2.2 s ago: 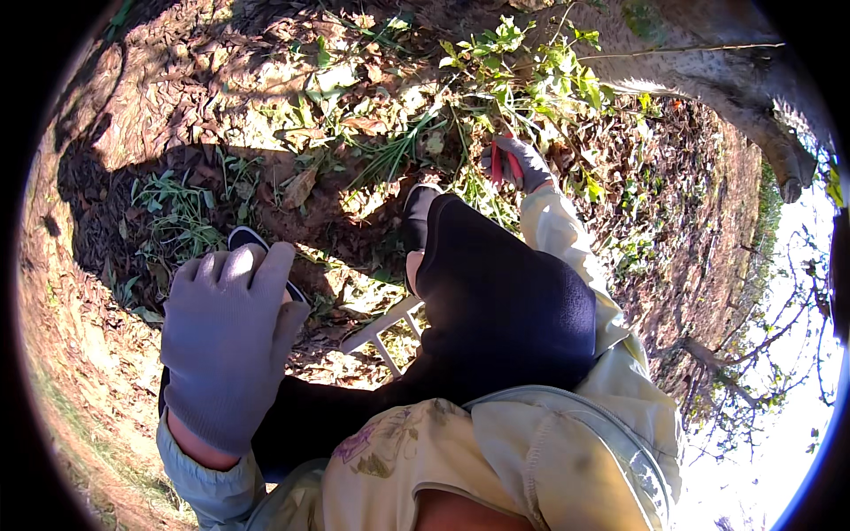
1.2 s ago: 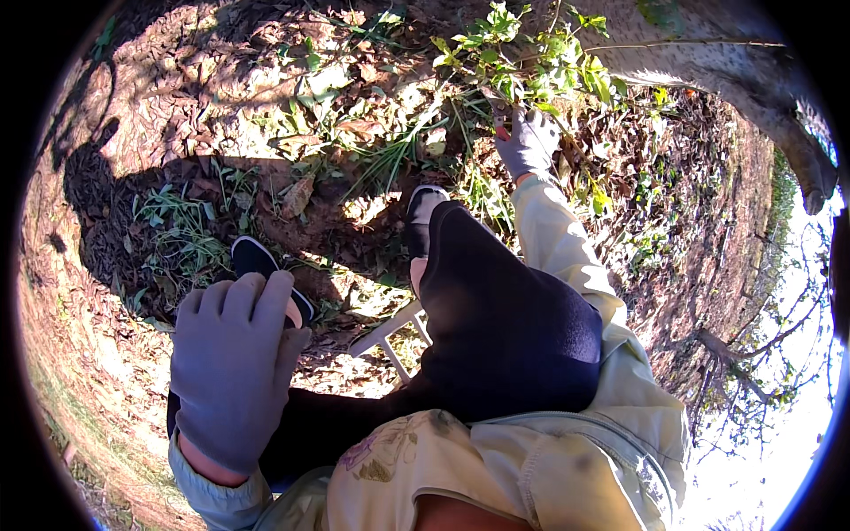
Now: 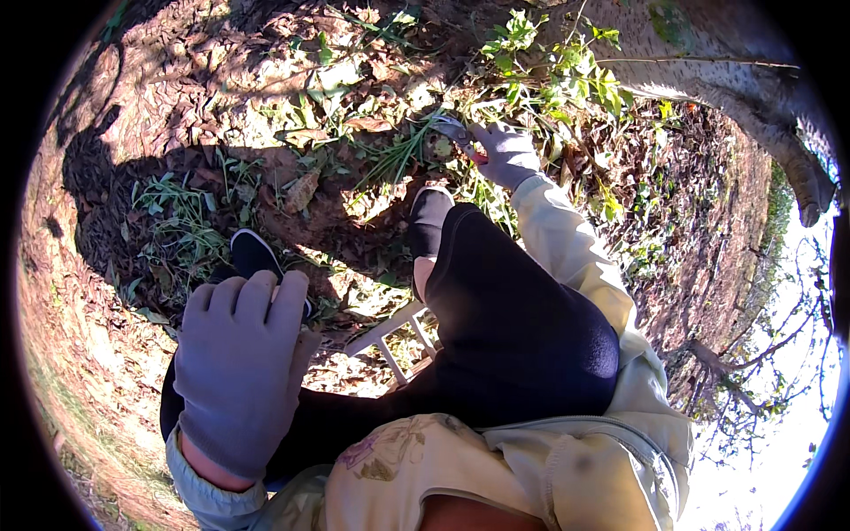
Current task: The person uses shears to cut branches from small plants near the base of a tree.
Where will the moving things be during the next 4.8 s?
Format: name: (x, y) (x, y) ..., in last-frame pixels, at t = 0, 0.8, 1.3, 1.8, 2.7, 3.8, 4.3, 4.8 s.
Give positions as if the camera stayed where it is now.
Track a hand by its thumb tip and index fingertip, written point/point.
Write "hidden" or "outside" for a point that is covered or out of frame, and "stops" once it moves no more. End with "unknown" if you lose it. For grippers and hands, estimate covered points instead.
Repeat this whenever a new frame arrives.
red-handled pruning shears: (461, 138) (411, 148) (511, 139) (509, 127) (499, 127) (485, 151) (354, 126) (417, 118)
short bare twig: hidden (336, 133) (330, 22) stops
left hand: (299, 340)/(294, 278) (304, 341)/(296, 281) (306, 347)/(301, 283) (313, 345)/(308, 281) (317, 342)/(321, 280) (311, 329)/(305, 271) (327, 251)/(321, 214) (319, 257)/(308, 200)
right hand: (476, 155)/(476, 128) (408, 175)/(417, 147) (495, 121)/(498, 129) (491, 131)/(505, 131) (483, 118)/(494, 125) (482, 133)/(475, 139) (369, 84)/(328, 103) (419, 124)/(391, 105)

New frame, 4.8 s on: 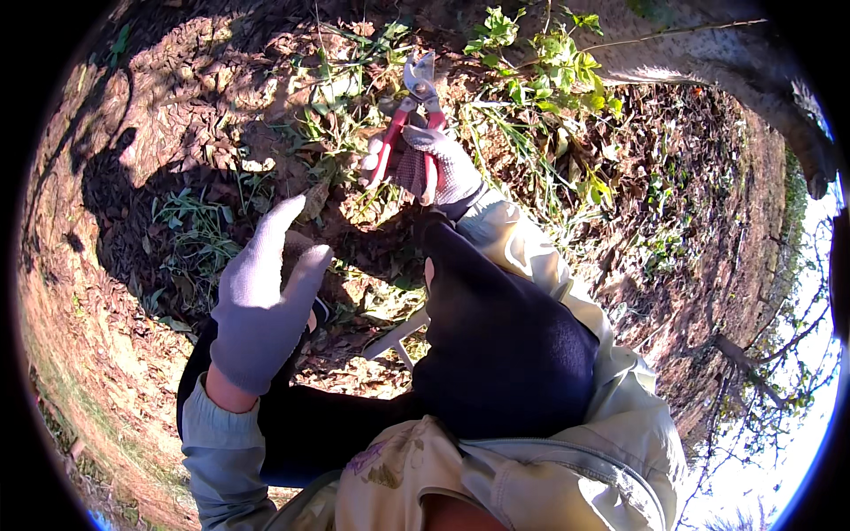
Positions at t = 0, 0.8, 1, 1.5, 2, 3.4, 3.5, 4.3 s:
red-handled pruning shears: (413, 122) (483, 112) (485, 112) (481, 108) (480, 106) (406, 140) (412, 133) (321, 146)
bushy leafy branch: (534, 60) (534, 60) (534, 60) (527, 58) (524, 56) (274, 27) (249, 35) (249, 35)
left hand: (320, 258)/(308, 206) (335, 302)/(330, 251) (339, 299)/(336, 247) (338, 295)/(331, 244) (335, 295)/(329, 244) (318, 295)/(312, 249) (318, 296)/(310, 251) (279, 243)/(278, 253)
right hand: (414, 127)/(387, 112) (505, 108)/(481, 102) (513, 108)/(482, 100) (503, 102)/(475, 95) (502, 97)/(480, 96) (397, 144)/(396, 142) (408, 140)/(401, 140) (328, 189)/(294, 188)

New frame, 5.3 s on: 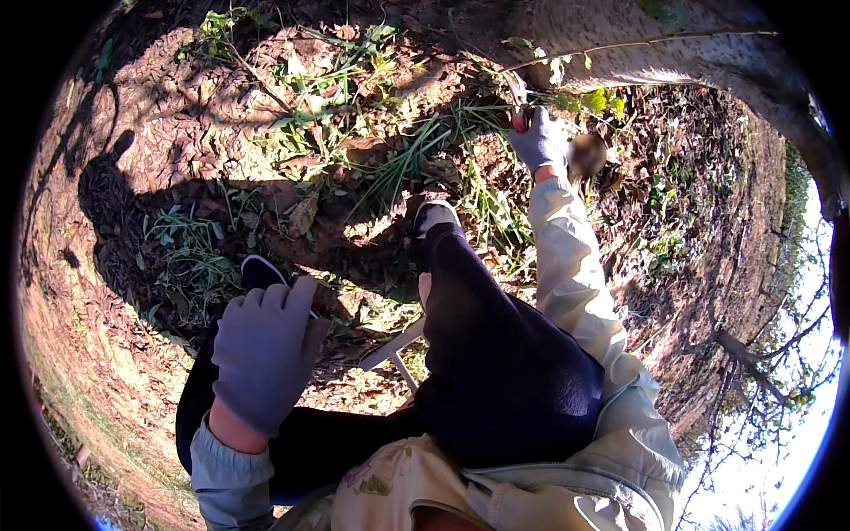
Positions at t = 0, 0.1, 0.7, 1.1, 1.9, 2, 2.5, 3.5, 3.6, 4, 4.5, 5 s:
red-handled pruning shears: (518, 109) (514, 104) (508, 99) (513, 108) (515, 117) (508, 104) (537, 162) (580, 149) (590, 122) (324, 312) (273, 352) (310, 262)
long thin, nearly bare branch: (644, 41) (644, 41) (644, 41) (650, 37) (362, 102) (336, 127) stops
slender shoot with yellow-green leaves: (590, 102) (590, 102) (590, 102) (590, 102) (590, 102) (590, 102) (590, 102) (505, 79) (488, 76) (210, 148) (179, 176) (161, 163)
left hand: (317, 327)/(306, 285) (314, 327)/(306, 285) (321, 328)/(312, 285) (320, 327)/(311, 283) (316, 336)/(310, 295) (317, 335)/(310, 297) (301, 313)/(285, 278) (282, 281)/(272, 253) (272, 267)/(280, 247) (191, 211)/(254, 204) (210, 219)/(214, 199) (189, 191)/(192, 184)
right hand: (514, 130)/(533, 117) (513, 127)/(530, 109) (508, 117)/(521, 103) (510, 124)/(520, 115) (504, 120)/(516, 102) (507, 115)/(517, 97) (520, 166)/(545, 138) (552, 180)/(559, 147) (549, 178)/(541, 112) (327, 380)/(271, 274) (303, 395)/(249, 330) (290, 313)/(319, 258)

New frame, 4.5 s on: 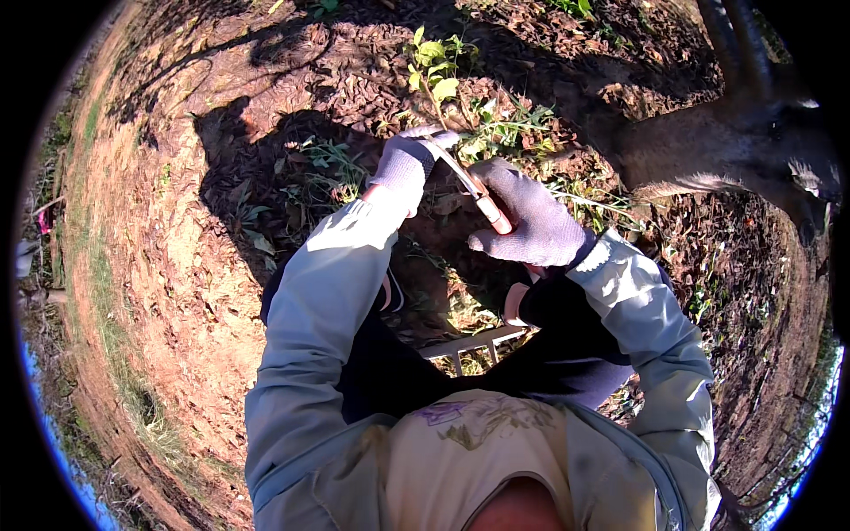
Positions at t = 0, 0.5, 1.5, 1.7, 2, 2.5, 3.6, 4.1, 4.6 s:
red-handled pruning shears: (483, 202) (506, 188) (535, 177) (545, 154) (546, 144) (536, 147) (505, 178) (511, 176) (557, 125)
slender shoot with yellow-green leaves: (437, 106) (432, 91) (498, 89) (496, 89) (496, 92) (496, 96) (486, 107) stops
left hand: (453, 136)/(451, 132) (448, 115)/(446, 115) (495, 116)/(491, 114) (491, 123)/(485, 123) (483, 130)/(477, 129) (482, 135)/(474, 130) (470, 146)/(497, 131) (467, 138)/(491, 125) (483, 127)/(486, 132)
right hand: (478, 242)/(473, 185) (484, 204)/(502, 196) (509, 177)/(517, 191) (523, 148)/(526, 167) (527, 143)/(528, 162) (518, 134)/(518, 159) (506, 196)/(513, 163) (514, 193)/(517, 143) (538, 145)/(549, 133)

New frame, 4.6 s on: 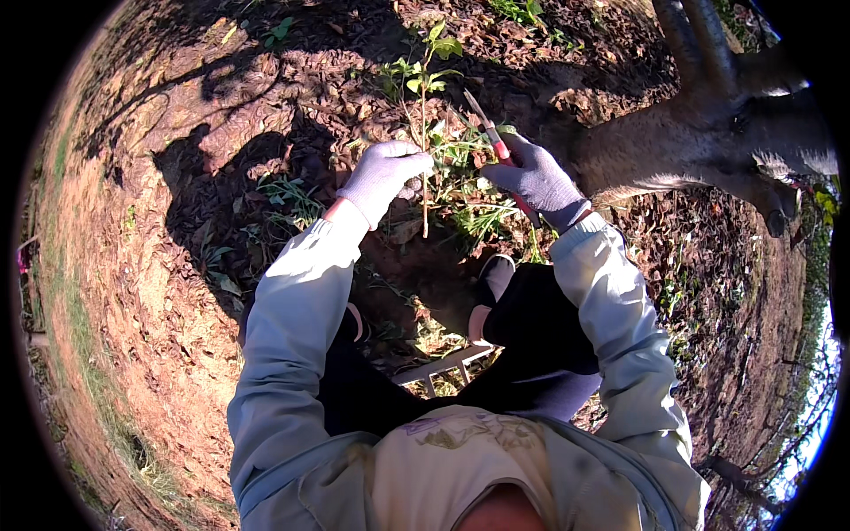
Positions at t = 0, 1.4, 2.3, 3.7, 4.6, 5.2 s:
red-handled pruning shears: (501, 149) (471, 154) (465, 158) (475, 168) (489, 152) (492, 149)
slender shoot with yellow-green leaves: (424, 133) (436, 139) (424, 140) (416, 149) stops
left hand: (425, 159)/(429, 164) (438, 174)/(434, 175) (419, 175)/(412, 175) (393, 177)/(383, 177) (393, 174)/(384, 176) (409, 177)/(402, 184)
right hand: (482, 172)/(494, 157) (454, 157)/(453, 167) (451, 180)/(467, 156) (478, 184)/(483, 142) (493, 172)/(502, 127) (482, 168)/(501, 134)

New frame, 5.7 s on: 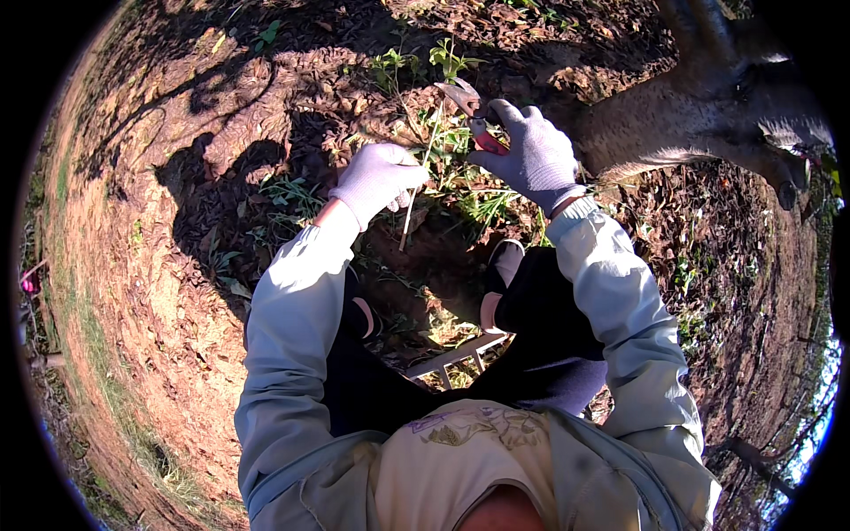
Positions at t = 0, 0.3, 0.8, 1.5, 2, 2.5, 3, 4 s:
red-handled pruning shears: (481, 130) (481, 133) (513, 118) (515, 115) (519, 114) (517, 118) (522, 124) (523, 125)
left hand: (424, 173)/(419, 179) (423, 175)/(417, 181) (416, 176)/(408, 184) (420, 182)/(412, 193) (413, 181)/(404, 188) (406, 182)/(398, 186) (396, 179)/(389, 182) (400, 182)/(387, 189)
right hand: (475, 154)/(498, 104) (480, 155)/(500, 107) (493, 124)/(508, 118) (501, 113)/(498, 119) (503, 116)/(504, 119) (502, 118)/(503, 127) (515, 116)/(507, 132) (515, 116)/(507, 126)

